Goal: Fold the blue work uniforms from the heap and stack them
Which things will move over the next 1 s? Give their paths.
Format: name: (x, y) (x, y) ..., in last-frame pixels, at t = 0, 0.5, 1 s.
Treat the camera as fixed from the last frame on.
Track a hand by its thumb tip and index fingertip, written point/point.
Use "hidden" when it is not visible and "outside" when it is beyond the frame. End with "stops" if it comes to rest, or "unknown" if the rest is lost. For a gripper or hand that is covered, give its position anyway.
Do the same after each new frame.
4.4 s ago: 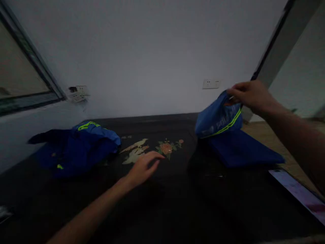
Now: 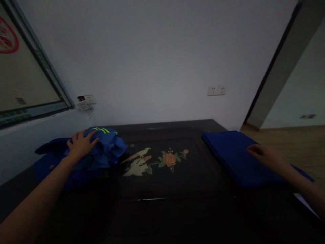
light blue work shirt: (103, 147) (100, 147) (92, 152)
dark blue work trousers: (241, 156) (243, 153) (246, 149)
left hand: (100, 138)/(95, 132) (102, 157)/(100, 153) (136, 166)/(142, 162)

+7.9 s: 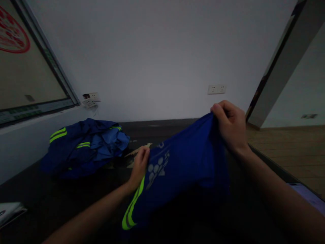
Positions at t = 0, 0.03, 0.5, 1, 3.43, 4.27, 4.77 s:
dark blue work shirt with reflective stripes: (180, 166) (181, 164) (158, 146) (164, 168) hidden (86, 150) (86, 150)
left hand: (150, 147)/(151, 150) (147, 142)/(148, 145) (138, 111)/(134, 115) (136, 110)/(134, 116) unknown
right hand: (213, 103)/(215, 117) (217, 99)/(218, 114) (191, 104)/(204, 108) (190, 93)/(194, 100) (184, 179)/(181, 183) (181, 179)/(178, 183) (173, 202)/(181, 211)

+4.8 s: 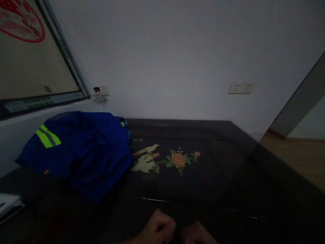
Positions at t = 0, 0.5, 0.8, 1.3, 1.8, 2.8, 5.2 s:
dark blue work shirt with reflective stripes: (84, 150) (84, 150) (84, 150) (84, 150) (84, 150) (84, 150) (76, 136)
left hand: (173, 222)/(162, 243) outside outside outside outside outside (81, 130)/(114, 124)
right hand: outside outside outside outside outside outside (117, 205)/(142, 142)

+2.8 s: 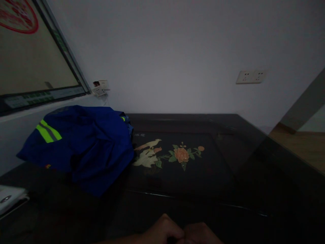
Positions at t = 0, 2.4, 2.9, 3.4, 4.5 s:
dark blue work shirt with reflective stripes: (83, 146) (63, 127) (203, 231) (212, 224) (195, 210)
right hand: outside (105, 208)/(138, 133) (257, 233)/(227, 191) outside (211, 154)/(213, 152)

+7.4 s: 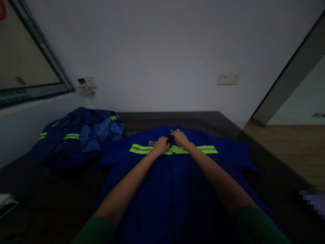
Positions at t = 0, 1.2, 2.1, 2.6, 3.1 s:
light blue work shirt: (101, 133) (101, 133) (101, 133) (94, 133) (83, 134)
dark blue work trousers: (66, 132) (66, 132) (66, 132) (60, 131) (53, 130)
left hand: (168, 144)/(169, 141) (167, 143)/(170, 140) (165, 141)/(167, 137) (107, 139)/(106, 136) (111, 134)/(111, 131)
right hand: (174, 137)/(170, 136) (171, 137)/(170, 136) (174, 140)/(173, 136) (172, 141)/(173, 137) (168, 140)/(169, 135)

